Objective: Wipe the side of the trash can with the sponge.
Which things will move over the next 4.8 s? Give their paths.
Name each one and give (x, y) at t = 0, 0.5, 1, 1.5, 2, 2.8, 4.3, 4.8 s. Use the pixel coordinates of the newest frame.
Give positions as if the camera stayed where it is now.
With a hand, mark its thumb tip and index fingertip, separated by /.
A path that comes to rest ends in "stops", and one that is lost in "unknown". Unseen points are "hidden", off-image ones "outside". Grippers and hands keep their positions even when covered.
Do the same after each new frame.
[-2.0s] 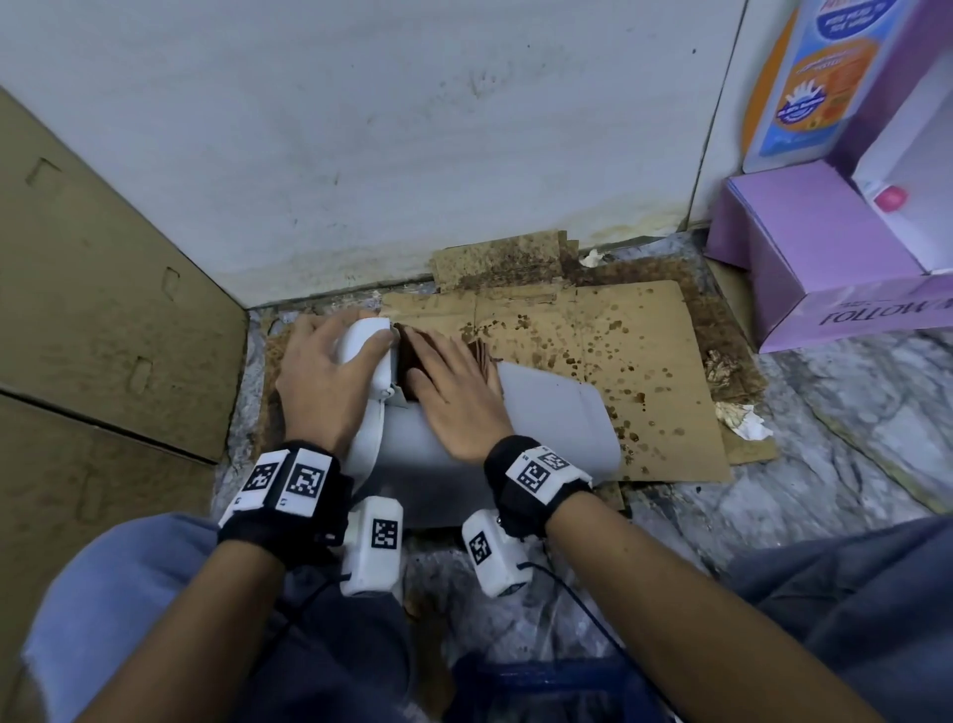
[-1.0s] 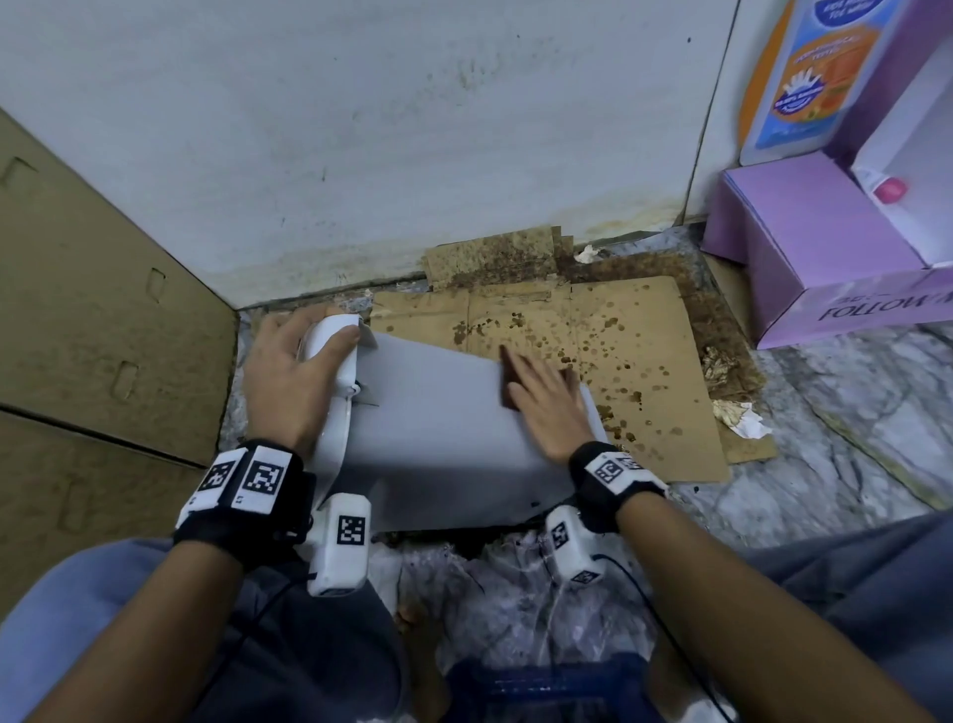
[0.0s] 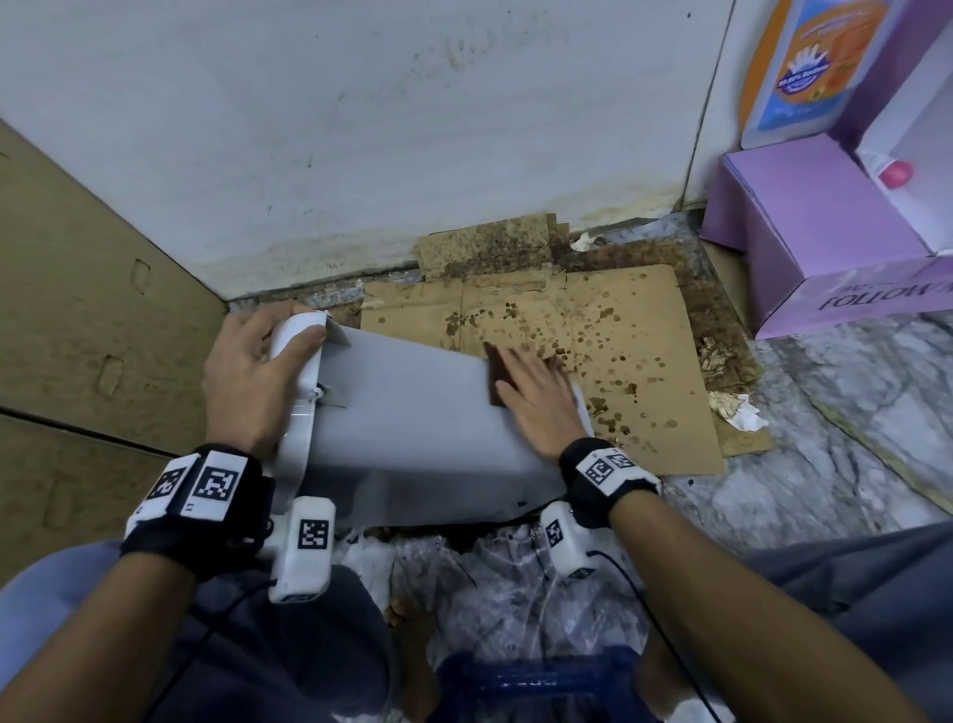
grey pedal trash can with white lid: (420, 425) (419, 426) (418, 431) (410, 435) (406, 445) (406, 358) (396, 420) (405, 417)
dark brown sponge pad: (517, 376) (537, 382) (491, 382) (554, 402) (531, 409) (432, 328) (465, 421) (366, 381)
left hand: (315, 328)/(310, 308) (312, 339)/(306, 317) (316, 336)/(309, 319) (293, 328)/(289, 309) (313, 337)/(288, 313) (306, 305)/(282, 259) (291, 345)/(296, 321) (282, 341)/(289, 319)
right hand: (500, 380)/(497, 348) (523, 382)/(524, 353) (471, 388)/(471, 347) (531, 410)/(541, 371) (507, 414)/(517, 376) (395, 347)/(404, 283) (455, 422)/(452, 388) (346, 383)/(354, 345)

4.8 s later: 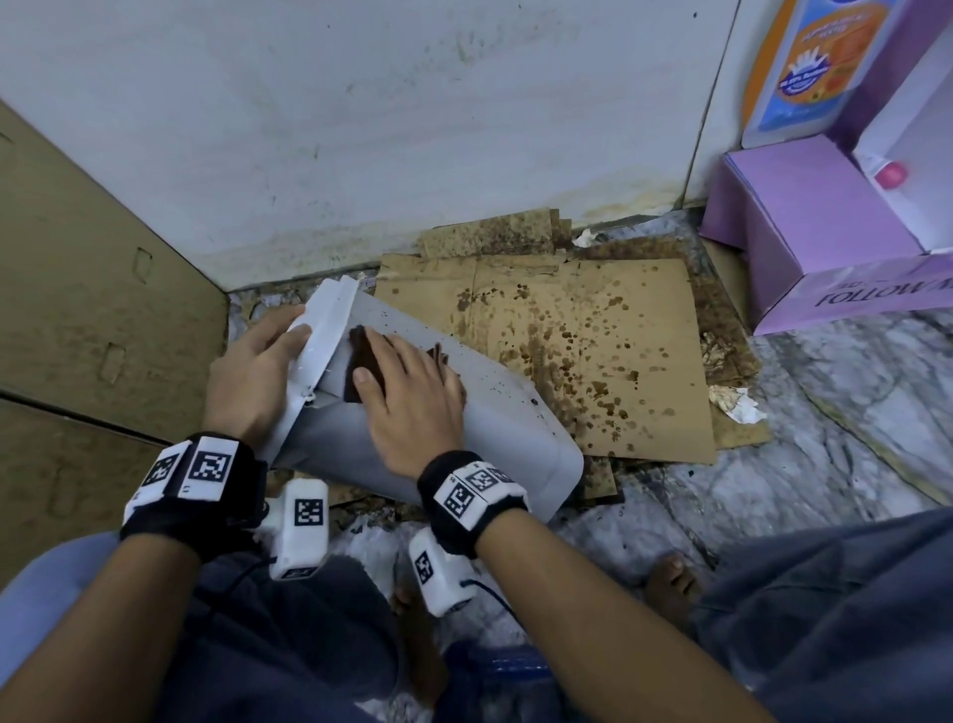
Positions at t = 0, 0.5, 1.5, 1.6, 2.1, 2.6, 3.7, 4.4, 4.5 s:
grey pedal trash can with white lid: (421, 402) (408, 406) (430, 402) (398, 412) (402, 409) (409, 402) (425, 349) (419, 367) (418, 366)
dark brown sponge pad: (384, 365) (507, 422) (422, 383) (386, 392) (454, 429) (457, 413) (409, 353) (420, 382) (408, 378)
left hand: (303, 324)/(308, 304) (306, 334)/(311, 309) (329, 325)/(324, 304) (286, 339)/(280, 319) (346, 349)/(310, 308) (342, 338)/(326, 302) (350, 323)/(324, 305) (348, 350)/(321, 318) (348, 347)/(321, 316)
right hand: (365, 367)/(371, 330) (507, 421)/(500, 402) (404, 384)/(412, 346) (370, 407)/(377, 358) (437, 441)/(444, 398) (443, 421)/(445, 383) (381, 361)/(393, 318) (392, 392)/(409, 349) (368, 391)/(381, 346)

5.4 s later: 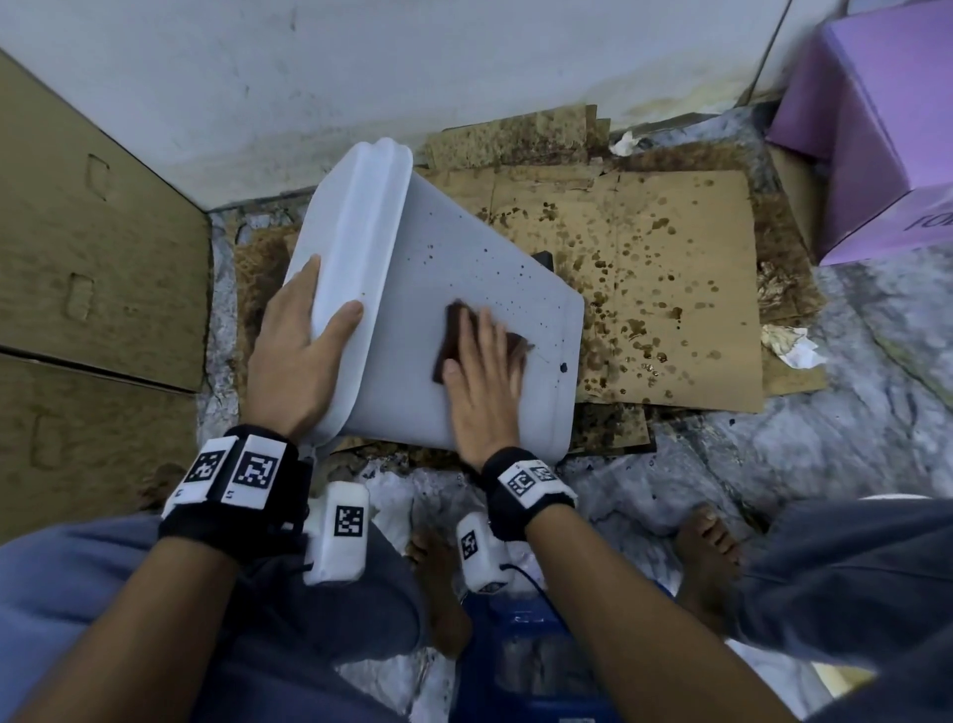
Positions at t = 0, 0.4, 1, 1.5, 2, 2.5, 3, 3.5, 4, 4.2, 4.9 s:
dark brown sponge pad: (476, 346) (514, 357) (543, 363) (532, 357) (437, 326) (438, 265) (496, 298) (520, 305) (468, 296) (542, 313) (553, 319)
left hand: (347, 300)/(309, 252) (347, 301)/(309, 252) (343, 304)/(310, 255) (340, 306)/(304, 257) (354, 280)/(323, 235) (361, 279)/(319, 233) (355, 284)/(323, 230) stops
right hand: (451, 359)/(466, 310) (486, 361)/(510, 323) (524, 370)/(545, 344) (510, 363)/(539, 331) (401, 344)/(420, 283) (398, 282)/(415, 227) (467, 303)/(494, 265) (495, 311)/(517, 276) (440, 311)/(456, 259) (521, 318)/(541, 286) (536, 325)/(560, 297)

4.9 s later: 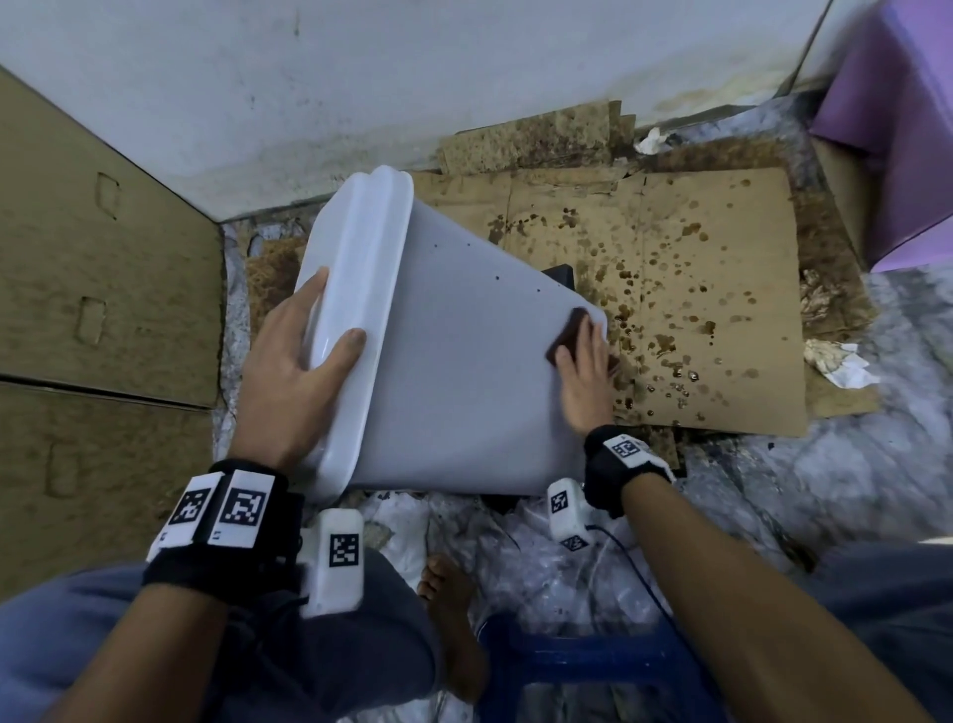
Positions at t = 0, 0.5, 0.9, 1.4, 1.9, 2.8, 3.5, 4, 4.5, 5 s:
grey pedal trash can with white lid: (439, 343) (440, 339) (439, 344) (443, 344) (438, 339) (441, 339) (431, 344) (423, 350) (405, 364) (409, 370)
dark brown sponge pad: (575, 341) (480, 330) (463, 242) (458, 236) (564, 289) (550, 279) (575, 305) (442, 292) (395, 297) (489, 244)
left hand: (354, 328)/(318, 269) (360, 325)/(331, 263) (376, 320)/(329, 250) (375, 324)/(328, 251) (368, 325)/(327, 254) (364, 325)/(324, 257) (333, 307)/(329, 258) (339, 316)/(352, 273) (338, 319)/(344, 277) (380, 319)/(356, 262)
right hand: (557, 348)/(582, 316) (442, 348)/(463, 288) (431, 260)/(449, 204) (427, 248)/(440, 195) (552, 289)/(558, 274) (545, 281)/(536, 275) (573, 304)/(574, 283) (441, 286)/(433, 253) (388, 293)/(395, 264) (496, 187)/(495, 189)

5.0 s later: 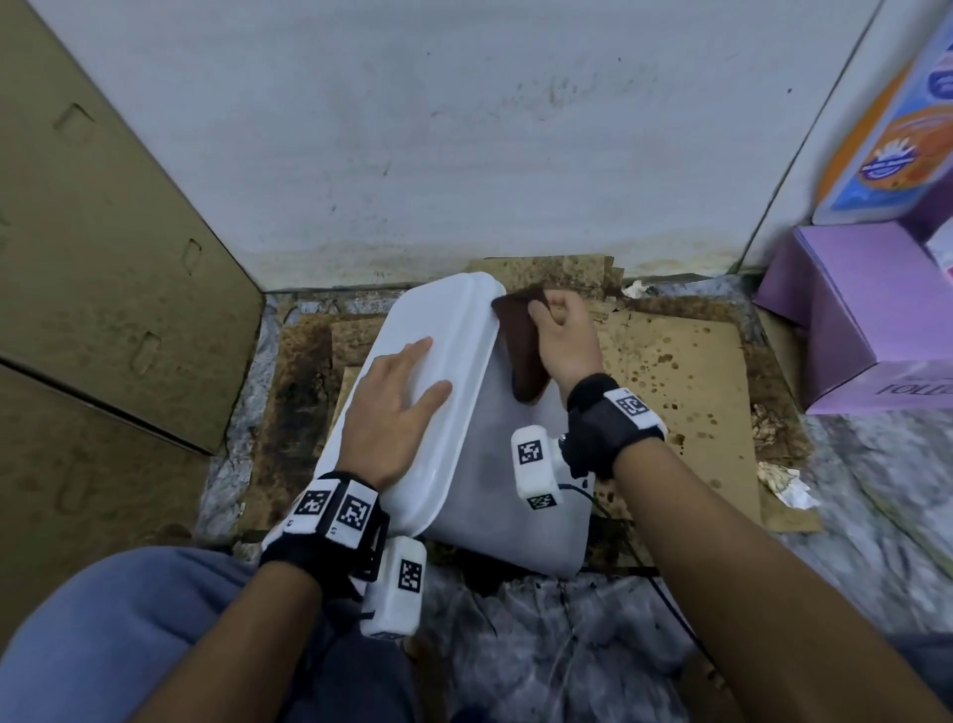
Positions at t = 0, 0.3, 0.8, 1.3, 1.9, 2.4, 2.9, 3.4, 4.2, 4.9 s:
grey pedal trash can with white lid: (454, 420) (470, 420) (482, 430) (482, 440) (506, 350) (505, 362) (500, 389) (485, 395) (510, 395) (489, 401)
dark brown sponge pad: (523, 338) (550, 383) (532, 373) (516, 387) (543, 317) (531, 352) (497, 375) (533, 371) (554, 369) (532, 375)
left hand: (442, 376)/(428, 334) (451, 359)/(420, 318) (501, 342)/(432, 294) (460, 385)/(422, 327) (474, 306)/(465, 197) (478, 352)/(463, 254) (451, 288)/(424, 263) (441, 304)/(426, 279) (471, 300)/(452, 274) (420, 312)/(404, 290)
right hand: (534, 300)/(532, 301) (562, 349)/(552, 348) (528, 373)/(539, 344) (512, 387)/(528, 346) (538, 311)/(562, 272) (530, 347)/(546, 307) (503, 360)/(503, 329) (502, 360)/(486, 311) (527, 368)/(512, 320) (512, 372)/(506, 330)

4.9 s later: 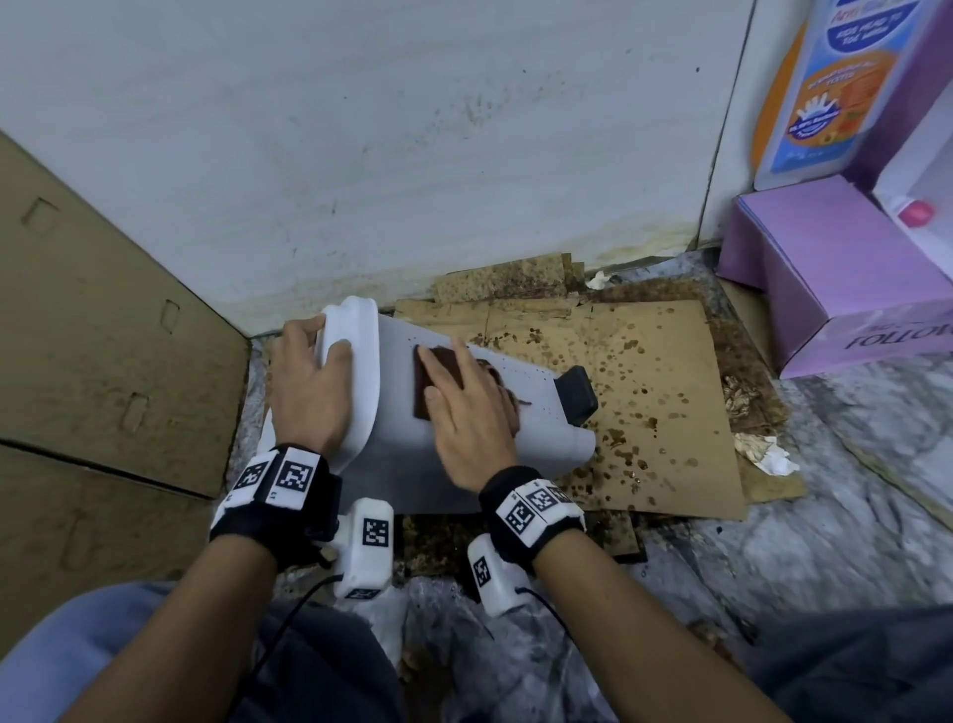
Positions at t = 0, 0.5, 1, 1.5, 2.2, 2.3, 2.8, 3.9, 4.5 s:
grey pedal trash can with white lid: (420, 414) (414, 416) (414, 414) (413, 415) (417, 421) (424, 418) (422, 434) (421, 450) (430, 454)
dark brown sponge pad: (456, 385) (466, 386) (478, 398) (417, 409) (487, 410) (453, 405) (458, 390) (433, 412) (474, 403)
left hand: (336, 342)/(324, 324) (335, 343)/(320, 324) (334, 344)/(322, 325) (316, 351)/(307, 335) (324, 331)/(315, 310) (342, 332)/(330, 315) (350, 360)/(330, 343) (348, 387)/(333, 361) (337, 397)/(327, 368)
right hand: (433, 385)/(426, 346) (456, 392)/(466, 350) (471, 401)/(475, 361) (421, 406)/(411, 361) (481, 413)/(477, 369) (438, 405)/(435, 358) (443, 384)/(441, 346) (432, 404)/(419, 361) (472, 388)/(470, 367)

